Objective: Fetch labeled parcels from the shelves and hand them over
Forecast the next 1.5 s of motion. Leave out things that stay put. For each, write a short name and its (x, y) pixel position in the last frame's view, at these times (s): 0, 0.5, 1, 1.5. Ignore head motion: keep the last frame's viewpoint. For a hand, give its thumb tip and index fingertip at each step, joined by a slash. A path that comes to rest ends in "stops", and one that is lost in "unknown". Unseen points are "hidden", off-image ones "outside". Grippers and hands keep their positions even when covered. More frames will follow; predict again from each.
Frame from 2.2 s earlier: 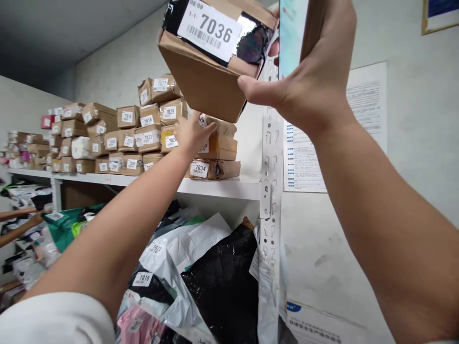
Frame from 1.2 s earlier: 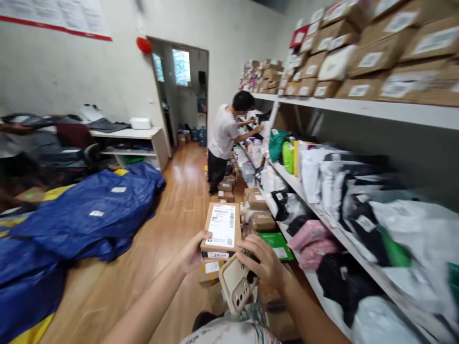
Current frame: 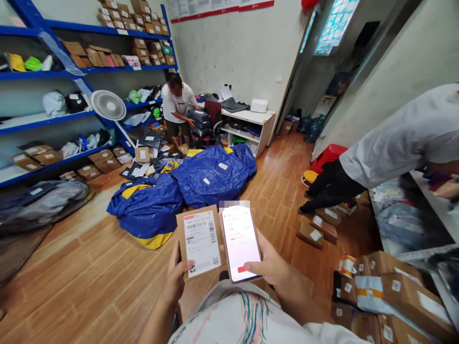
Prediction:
cardboard box with black tape, labeled 7036: (200, 241) (130, 224) (48, 235) outside
smartphone: (240, 242) (145, 211) (38, 221) outside
left hand: (191, 259)/(185, 233) (115, 239)/(117, 223) (18, 252)/(37, 235) outside
right hand: (244, 272)/(236, 227) (140, 227)/(149, 203) (17, 240)/(51, 210) outside

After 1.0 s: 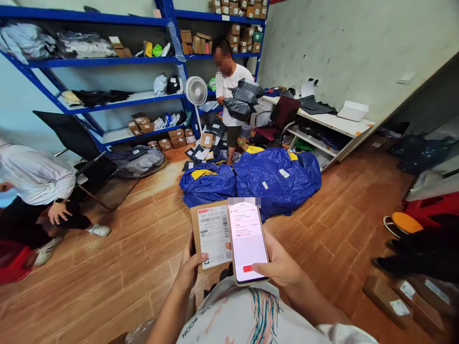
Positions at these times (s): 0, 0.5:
cardboard box with black tape, labeled 7036: (212, 234) (138, 225)
smartphone: (247, 241) (151, 201)
left hand: (205, 251)/(197, 226) (128, 237)/(125, 227)
right hand: (253, 270)/(243, 224) (151, 217)/(153, 192)

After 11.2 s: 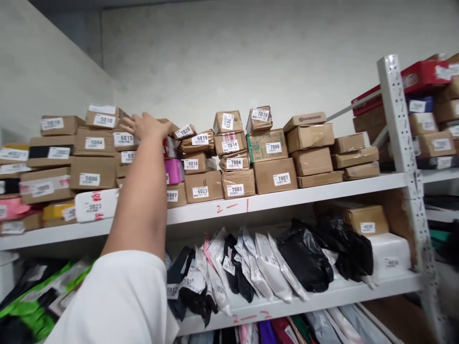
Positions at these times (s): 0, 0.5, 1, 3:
flat cardboard box with large white label: (165, 127) (332, 272) hidden hidden

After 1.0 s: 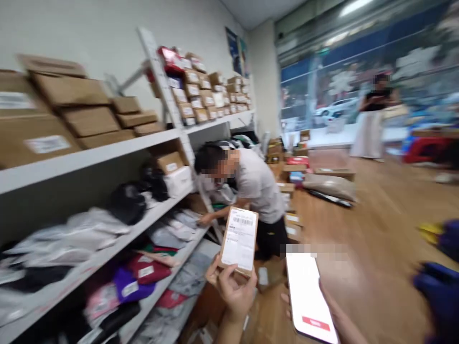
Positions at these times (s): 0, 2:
flat cardboard box with large white label: (240, 240) (417, 138)
smartphone: (310, 296) outside
left hand: (247, 264)/(235, 264) (424, 146)/(416, 142)
right hand: (337, 281)/(313, 276) outside/(458, 128)

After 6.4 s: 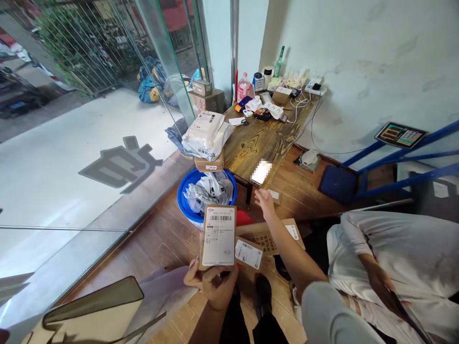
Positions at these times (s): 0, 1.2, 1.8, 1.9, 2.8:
cardboard box with black tape, labeled 7036: (249, 253) (248, 253) (244, 261) (244, 263) (244, 277)
flat cardboard box with large white label: (219, 236) (280, 248) (269, 263) (270, 266) (266, 280)
left hand: (231, 260)/(222, 272) (253, 258)/(254, 264) (244, 268)/(237, 267) (244, 271)/(237, 268) (248, 283)/(238, 279)

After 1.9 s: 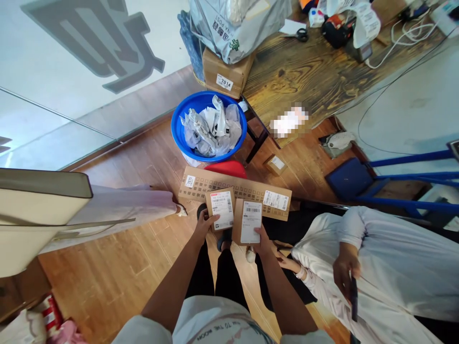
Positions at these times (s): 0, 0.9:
cardboard box with black tape, labeled 7036: (221, 208) (216, 220)
flat cardboard box with large white label: (248, 222) (237, 231)
left hand: (218, 215)/(212, 210) (217, 227)/(210, 219)
right hand: (255, 228)/(252, 215) (243, 236)/(246, 221)

